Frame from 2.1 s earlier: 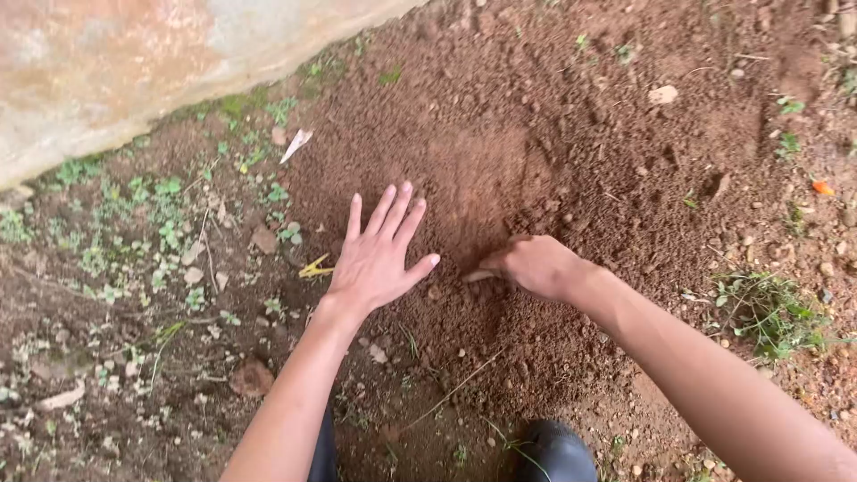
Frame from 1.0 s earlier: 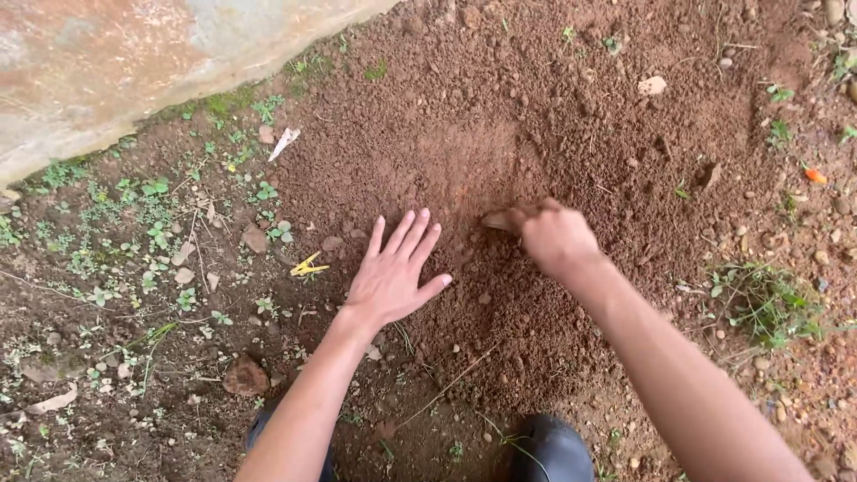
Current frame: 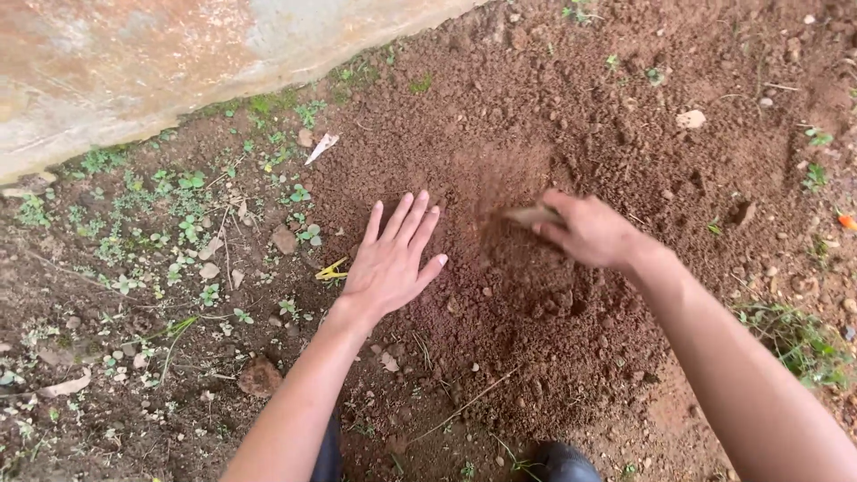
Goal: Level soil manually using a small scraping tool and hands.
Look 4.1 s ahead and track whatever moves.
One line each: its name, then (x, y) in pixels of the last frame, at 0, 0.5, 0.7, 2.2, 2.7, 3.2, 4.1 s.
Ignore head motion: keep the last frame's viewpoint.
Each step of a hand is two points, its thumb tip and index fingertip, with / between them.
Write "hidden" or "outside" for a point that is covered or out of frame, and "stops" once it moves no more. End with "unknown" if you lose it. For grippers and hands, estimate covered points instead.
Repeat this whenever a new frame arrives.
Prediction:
small flat scraping tool: (532, 216) (471, 175) (468, 197) hidden hidden hidden (466, 206)
left hand: (443, 257)/(434, 211) (433, 252)/(421, 203) (435, 253)/(423, 203) (446, 232)/(438, 181) (445, 231)/(436, 182) (441, 239)/(433, 189) (402, 252)/(398, 205)
right hand: (539, 234)/(538, 233) (500, 174)/(492, 169) (494, 196)/(497, 192) unknown

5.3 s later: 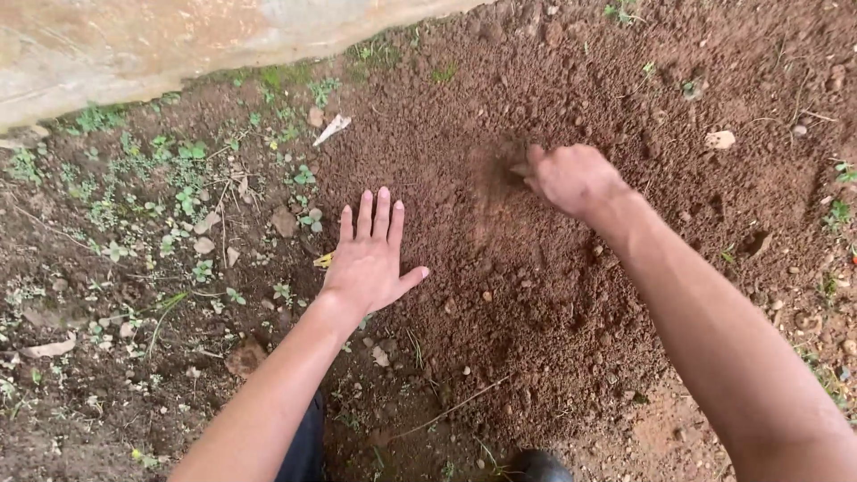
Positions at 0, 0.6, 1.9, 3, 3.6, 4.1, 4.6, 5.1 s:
small flat scraping tool: (521, 170) (490, 241) (555, 240) (572, 244) (561, 274) (554, 211) (518, 291) (551, 182)
left hand: (427, 270)/(397, 207) (421, 306)/(403, 236) (477, 290)/(475, 234) (485, 290)/(481, 235) (486, 291)/(486, 234) (486, 281)/(477, 226) (495, 295)/(493, 234) (446, 297)/(438, 229)
right hand: (538, 177)/(550, 170) (499, 266)/(507, 268) (572, 241)/(585, 250) (585, 244)/(602, 250) (577, 290)/(590, 292) (571, 218)/(587, 212) (528, 290)/(540, 289) (556, 189)/(575, 181)

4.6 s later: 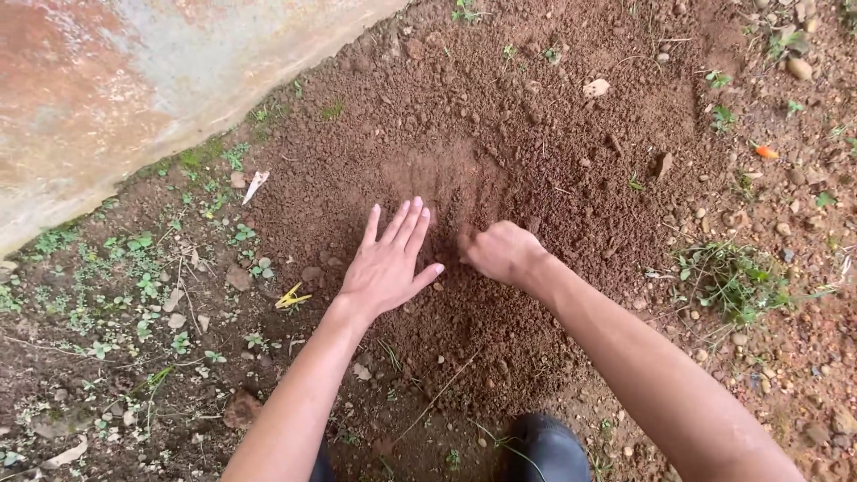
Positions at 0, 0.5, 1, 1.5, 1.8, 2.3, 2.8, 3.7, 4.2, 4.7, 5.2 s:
small flat scraping tool: (465, 256) (468, 154) (443, 240) (457, 256) (457, 151) (437, 209) (439, 249) (430, 268) (424, 278) (443, 168) (428, 253)
left hand: (441, 263)/(426, 213) (399, 278)/(376, 223) (417, 267)/(395, 214) (424, 257)/(413, 203) (397, 272)/(381, 217) (404, 257)/(390, 203) (406, 261)/(390, 210) (395, 267)/(377, 214) (390, 256)/(383, 203) (364, 272)/(352, 223) (397, 250)/(393, 195)
right hand: (471, 251)/(484, 248) (474, 158)/(488, 146) (456, 239)/(465, 230) (459, 266)/(484, 259) (463, 152)/(479, 139) (454, 206)/(456, 197) (445, 256)/(457, 250) (425, 234)/(428, 229) (428, 288)/(446, 282) (452, 174)/(466, 163) (444, 256)/(445, 252)

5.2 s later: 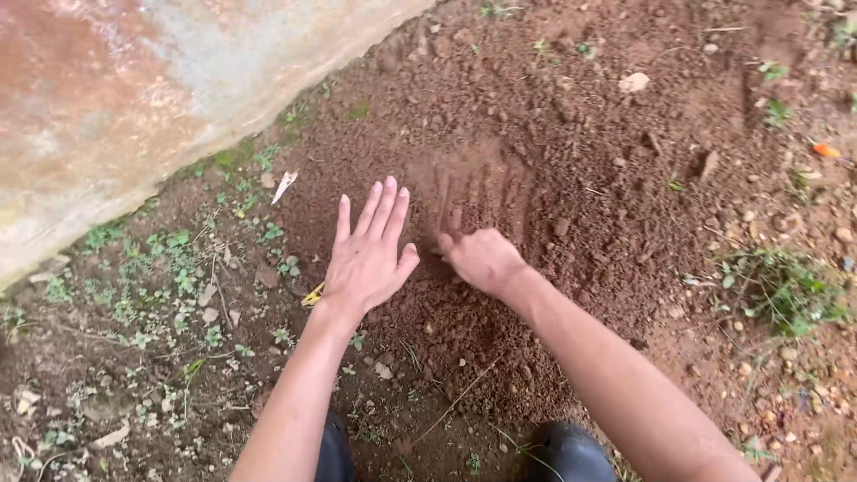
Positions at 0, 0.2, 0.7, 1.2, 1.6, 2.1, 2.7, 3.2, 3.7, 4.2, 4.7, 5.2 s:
small flat scraping tool: (441, 250) (436, 283) (434, 186) (418, 212) (437, 265) (463, 149) (460, 209) (458, 257) (467, 134) (470, 255) (455, 143) (427, 161)
left hand: (407, 248)/(403, 192) (403, 235)/(399, 181) (369, 265)/(362, 214) (354, 271)/(350, 221) (401, 235)/(406, 182) (384, 255)/(386, 204) (400, 238)/(403, 185) (427, 229)/(437, 178) (396, 246)/(394, 197) (407, 238)/(412, 191) (382, 250)/(381, 202) (380, 237)/(370, 192)
right hand: (456, 254)/(459, 250) (454, 285)/(459, 282) (450, 187)/(467, 190) (449, 226)/(457, 234) (458, 266)/(465, 270) (471, 159)/(488, 150) (459, 207)/(477, 202) (488, 257)/(472, 240) (492, 139)/(490, 134) (510, 269)/(515, 275) (476, 152)/(483, 143) (443, 152)/(448, 141)

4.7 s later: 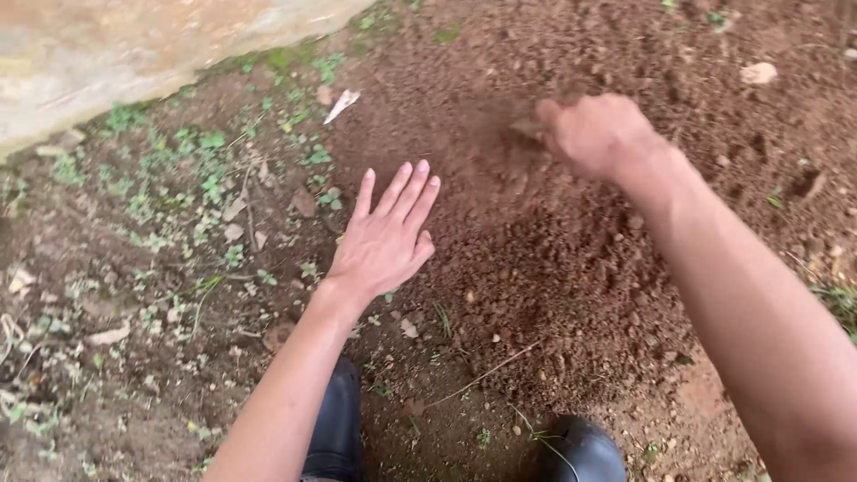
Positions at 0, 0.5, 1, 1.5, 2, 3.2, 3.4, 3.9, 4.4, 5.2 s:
small flat scraping tool: (530, 129) (491, 141) (478, 218) (496, 267) (480, 161) (562, 144) (550, 213) (544, 230) (569, 167) (592, 194)
left hand: (422, 235)/(432, 180) (424, 220)/(424, 165) (435, 225)/(447, 168) (435, 228)/(450, 177) (406, 232)/(412, 179) (437, 238)/(450, 186) (457, 239)/(472, 188) (472, 250)/(494, 200) (426, 248)/(435, 196) (455, 250)/(477, 200)
right hand: (553, 146)/(562, 136) (513, 137)/(520, 124) (496, 234)/(517, 238) (496, 282)/(506, 278) (498, 180)/(478, 162) (589, 155)/(574, 141) (584, 217)/(548, 197) (544, 236)/(548, 227) (610, 177)/(614, 163) (605, 171)/(569, 185)

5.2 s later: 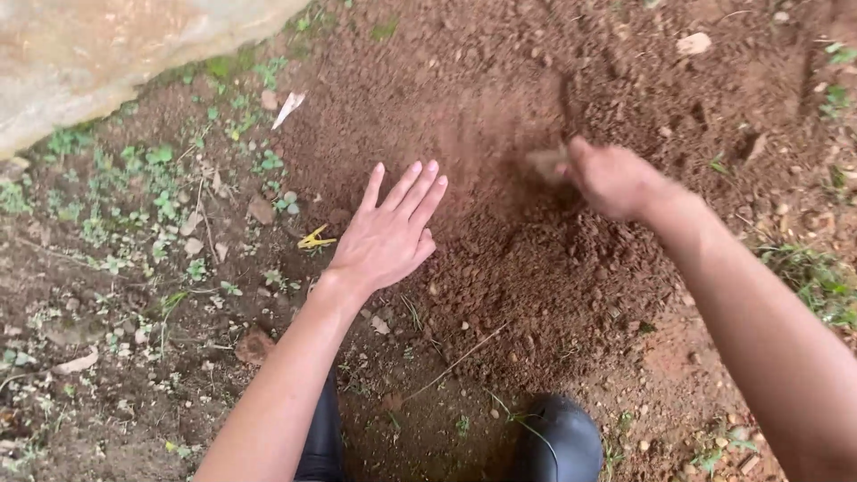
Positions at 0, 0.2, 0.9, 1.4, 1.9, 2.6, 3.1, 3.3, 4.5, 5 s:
small flat scraping tool: (549, 163) (512, 89) (485, 162) (465, 215) (463, 109) (561, 217) (545, 236) (583, 252) (712, 121) (652, 40)
left hand: (423, 231)/(440, 180) (404, 229)/(417, 177) (413, 193)/(424, 141) (408, 202)/(416, 148) (377, 219)/(375, 168) (488, 246)/(483, 216) (538, 256)/(528, 230) (584, 253)/(581, 220) (507, 173)/(495, 126) (367, 189)/(348, 143)
right hand: (558, 139)/(528, 158) (535, 103)/(549, 93) (470, 154)/(480, 150) (479, 222)/(499, 217) (491, 101)/(464, 99) (568, 232)/(575, 239) (552, 241)/(558, 253) (581, 246)/(575, 245) (751, 107)/(731, 126) (690, 12)/(682, 25)

